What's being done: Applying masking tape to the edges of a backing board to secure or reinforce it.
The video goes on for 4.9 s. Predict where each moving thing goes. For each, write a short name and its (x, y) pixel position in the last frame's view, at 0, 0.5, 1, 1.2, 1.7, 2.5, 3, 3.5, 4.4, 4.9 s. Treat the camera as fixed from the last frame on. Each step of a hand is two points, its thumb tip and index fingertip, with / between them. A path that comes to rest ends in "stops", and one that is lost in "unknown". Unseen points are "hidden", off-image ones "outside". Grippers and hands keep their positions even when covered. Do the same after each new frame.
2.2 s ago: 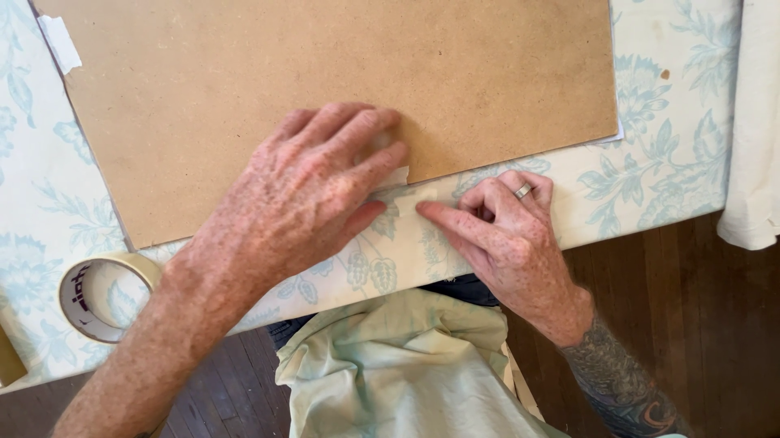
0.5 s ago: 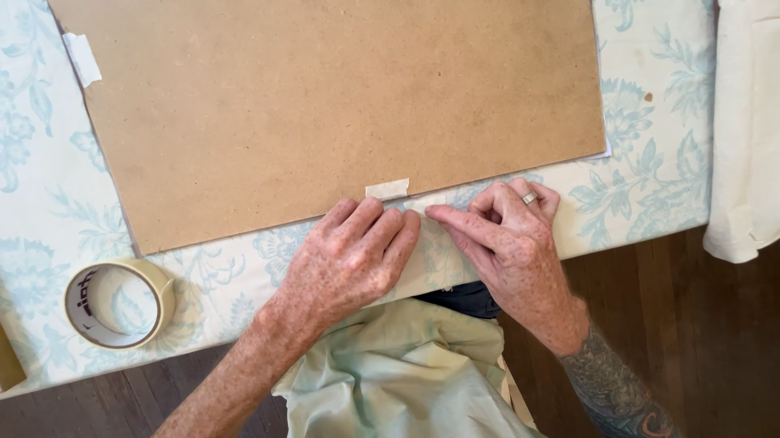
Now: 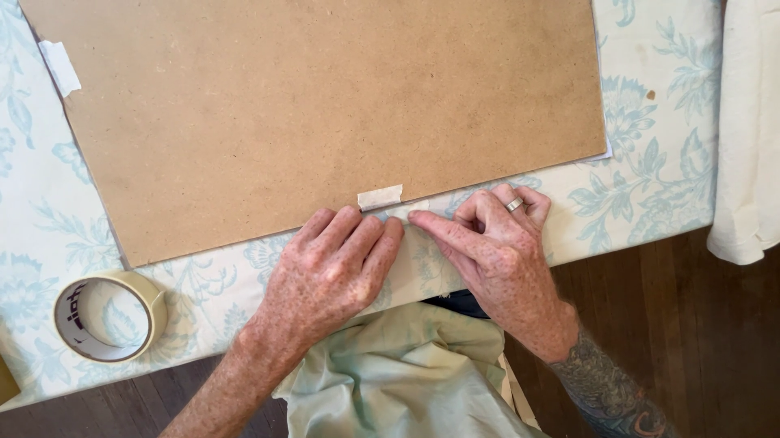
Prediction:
short strip of masking tape: (403, 215) (406, 212) (417, 209) (418, 209) (419, 207) (419, 206) (424, 205) (420, 206) (421, 203) (431, 200)
left hand: (381, 228)/(388, 227) (385, 227)/(391, 221) (393, 226)/(401, 214) (395, 225)/(403, 215) (396, 224)/(403, 213) (400, 224)/(407, 214) (399, 220)/(412, 215) (398, 226)/(408, 214) (398, 227)/(410, 212) (419, 203)/(417, 190)
right hand: (427, 224)/(409, 216) (430, 223)/(411, 212) (439, 220)/(421, 208) (441, 219)/(422, 207) (443, 218)/(425, 206) stops

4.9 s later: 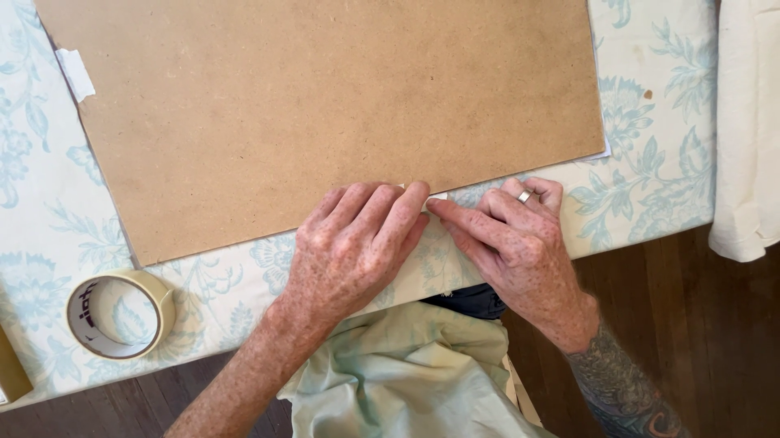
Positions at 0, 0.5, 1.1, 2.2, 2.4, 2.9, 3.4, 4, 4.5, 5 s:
left hand: (422, 202)/(420, 189) (401, 197)/(417, 182) (402, 189)/(415, 188) (394, 207)/(401, 197) (403, 198)/(397, 215) (393, 209)/(401, 211) (391, 206)/(402, 205) stops
right hand: (445, 220)/(430, 199) (439, 216)/(432, 188) (429, 189)/(427, 172) (443, 190)/(435, 179) (431, 198)/(435, 190) (434, 202)/(437, 200) (439, 201)/(440, 196) (444, 201)/(444, 194) (439, 200)/(438, 196) (435, 196)/(441, 193)

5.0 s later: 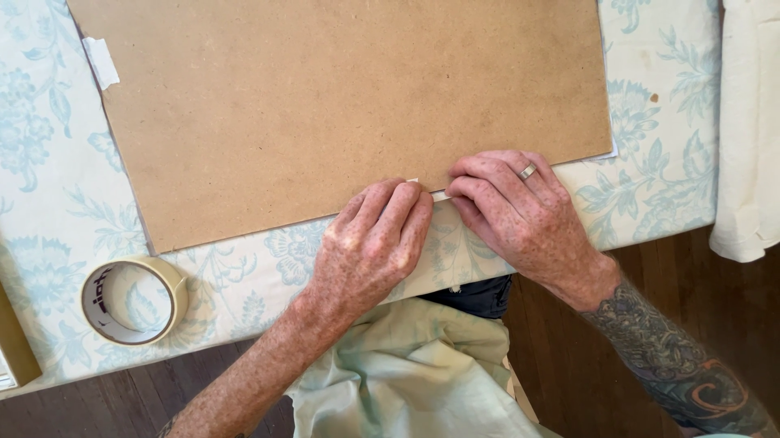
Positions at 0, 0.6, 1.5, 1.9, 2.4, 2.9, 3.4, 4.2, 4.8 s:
short strip of masking tape: (440, 196) (441, 195) (435, 185) (432, 178) (432, 177) (426, 180) (424, 173) stops
left hand: (412, 199)/(421, 197) (424, 191)/(416, 211) (401, 198)/(410, 204) (388, 194)/(404, 197) (376, 197)/(405, 188) (414, 192)/(402, 189) (404, 179)/(404, 184) (404, 179)/(397, 162) (405, 167)/(383, 153)
right hand: (450, 190)/(457, 188) (446, 191)/(450, 179) (447, 178)/(453, 178) (439, 188)/(452, 177) (439, 184)/(453, 176) (445, 179)/(459, 182) (442, 186)/(457, 179) (459, 166)/(480, 159) (429, 180)/(471, 152)

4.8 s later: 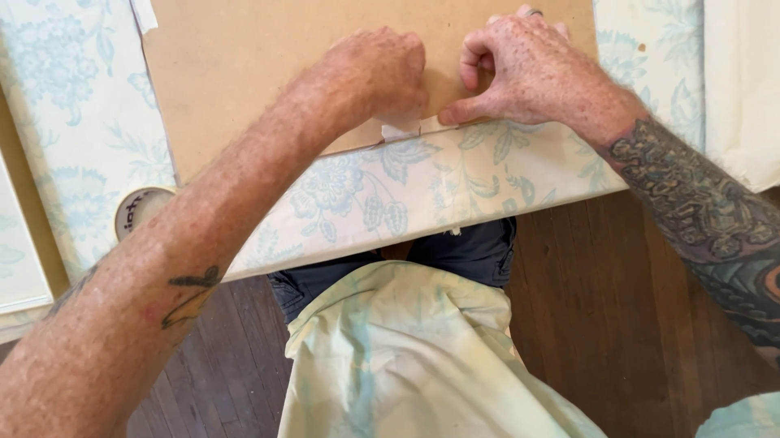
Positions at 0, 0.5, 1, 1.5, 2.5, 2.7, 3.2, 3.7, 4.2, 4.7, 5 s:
left hand: (419, 109)/(398, 98) (403, 123)/(395, 111) (410, 116)/(403, 111) (451, 165)/(463, 113) (497, 122)/(524, 78) (501, 115)/(523, 87) (493, 105)/(515, 96) (487, 108)/(515, 96) (487, 114)/(509, 103) (493, 143)/(509, 94) (499, 150)/(533, 62)
right hand: (441, 123)/(480, 94) (455, 121)/(476, 99) (472, 105)/(493, 77) (614, 102)/(608, 71) (597, 128)/(588, 110) (592, 130)/(588, 109) (599, 126)/(585, 109) (595, 133)/(582, 110) (568, 142)/(556, 113) (572, 145)/(563, 117) (592, 142)/(599, 112)

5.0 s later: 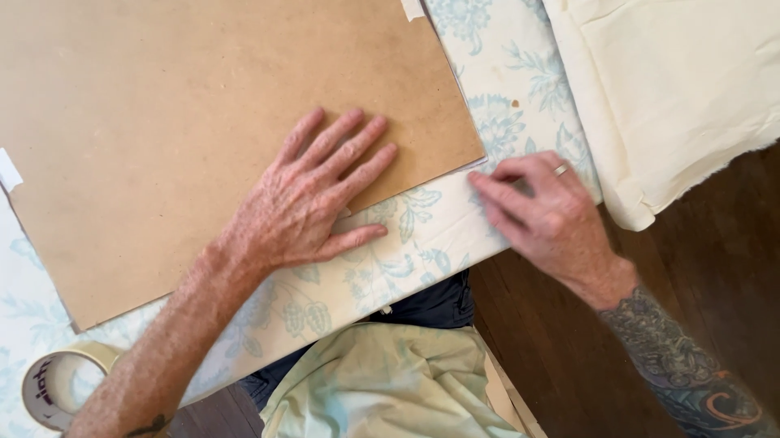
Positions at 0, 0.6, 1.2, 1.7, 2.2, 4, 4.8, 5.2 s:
roll of masking tape: (69, 381) (69, 381) (69, 381) (69, 381) (69, 381) (41, 401) (27, 400) (46, 391)
left hand: (387, 231)/(396, 144) (381, 197)/(393, 162) (374, 193)/(385, 174) (383, 217)/(386, 165) (363, 264)/(376, 161) (53, 412)/outside (112, 381)/(49, 305) (114, 398)/(77, 378)
right hand: (483, 196)/(479, 169) (454, 205)/(436, 181) (458, 201)/(437, 178) (476, 182)/(479, 130) (471, 185)/(465, 141) (409, 171)/(404, 143) (178, 300)/(150, 266) (120, 368)/(72, 345)

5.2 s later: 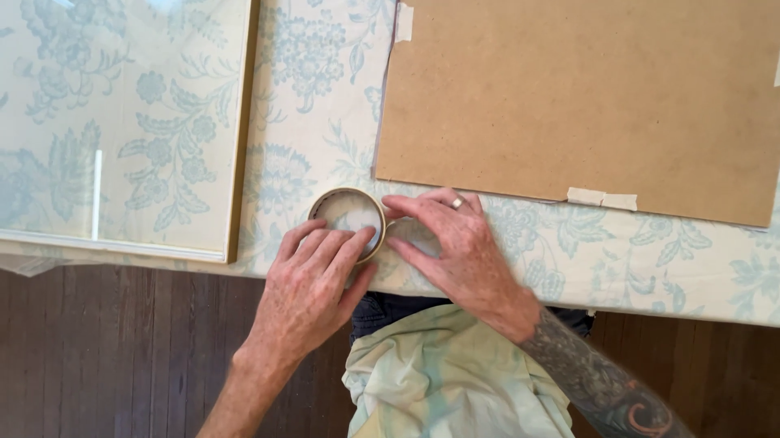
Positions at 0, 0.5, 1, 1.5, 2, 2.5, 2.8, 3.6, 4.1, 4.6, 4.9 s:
roll of masking tape: (347, 225) (370, 242) (398, 252) (375, 275) (320, 241) (339, 226) stops
short strip of masking tape: hidden (427, 253) (461, 251) (421, 260) (510, 267) (596, 273) (646, 277) outside (659, 239) (662, 235) (658, 230)
left hand: (372, 260)/(371, 229) (401, 263)/(416, 236) (435, 256)/(442, 251) (390, 269)/(392, 262) (328, 225)/(329, 221) (367, 228)/(363, 195) (595, 308)/(609, 265) (420, 134)/(400, 92) (629, 269)/(637, 240) (647, 237)/(639, 239) (657, 235)/(634, 241)
right hand: (387, 240)/(384, 201) (443, 257)/(444, 241) (442, 258)/(446, 242) (407, 273)/(411, 248) (425, 298)/(428, 310) (594, 313)/(602, 290) (640, 285)/(666, 278) outside (663, 258)/(668, 239) (670, 250)/(662, 236) (666, 239)/(657, 233)

